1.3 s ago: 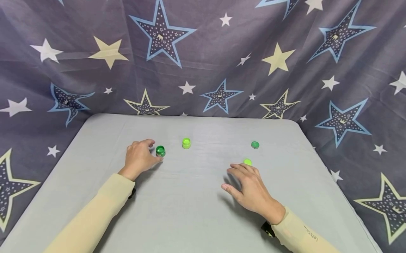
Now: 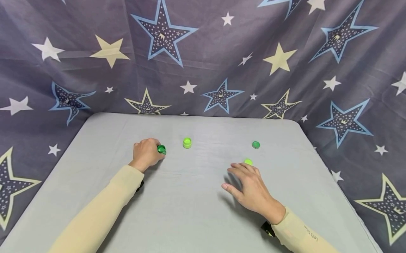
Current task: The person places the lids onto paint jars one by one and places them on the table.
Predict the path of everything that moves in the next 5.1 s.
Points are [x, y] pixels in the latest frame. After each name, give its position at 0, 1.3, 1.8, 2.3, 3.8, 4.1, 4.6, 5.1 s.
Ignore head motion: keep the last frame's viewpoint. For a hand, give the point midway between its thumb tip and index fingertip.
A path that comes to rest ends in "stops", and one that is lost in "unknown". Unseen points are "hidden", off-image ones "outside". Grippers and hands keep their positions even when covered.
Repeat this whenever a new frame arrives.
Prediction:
green paint jar: [162, 150] [167, 155] [172, 161] [175, 165] [179, 174] [180, 175] [181, 177] [182, 178]
left hand: [158, 152] [164, 158] [169, 163] [171, 168] [175, 176] [176, 177] [177, 179] [178, 181]
right hand: [220, 177] [228, 166] [234, 160] [237, 154] [247, 144] [249, 143] [249, 142] [248, 146]

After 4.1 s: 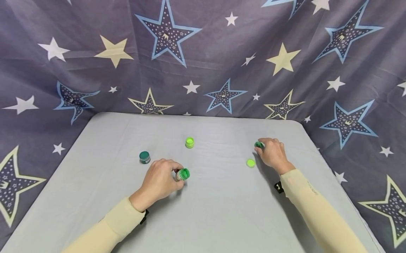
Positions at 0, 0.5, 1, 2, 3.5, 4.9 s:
green paint jar: [183, 174] [183, 176] [184, 178] [187, 180] [190, 180] [195, 180]
green jar lid: [259, 145] [259, 144] [258, 144] [255, 145] [240, 153] [229, 163]
left hand: [179, 177] [180, 179] [180, 180] [183, 181] [186, 183] [191, 183]
right hand: [251, 143] [251, 142] [251, 146] [247, 144] [232, 153] [222, 163]

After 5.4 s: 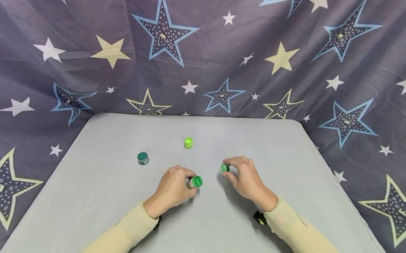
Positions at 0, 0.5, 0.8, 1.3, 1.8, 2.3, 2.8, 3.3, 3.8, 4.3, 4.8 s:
green jar lid: [225, 168] [221, 172] [219, 173] [214, 177] [208, 179] [206, 180] stops
right hand: [217, 168] [214, 172] [212, 173] [206, 177] [202, 179] [200, 181] stops

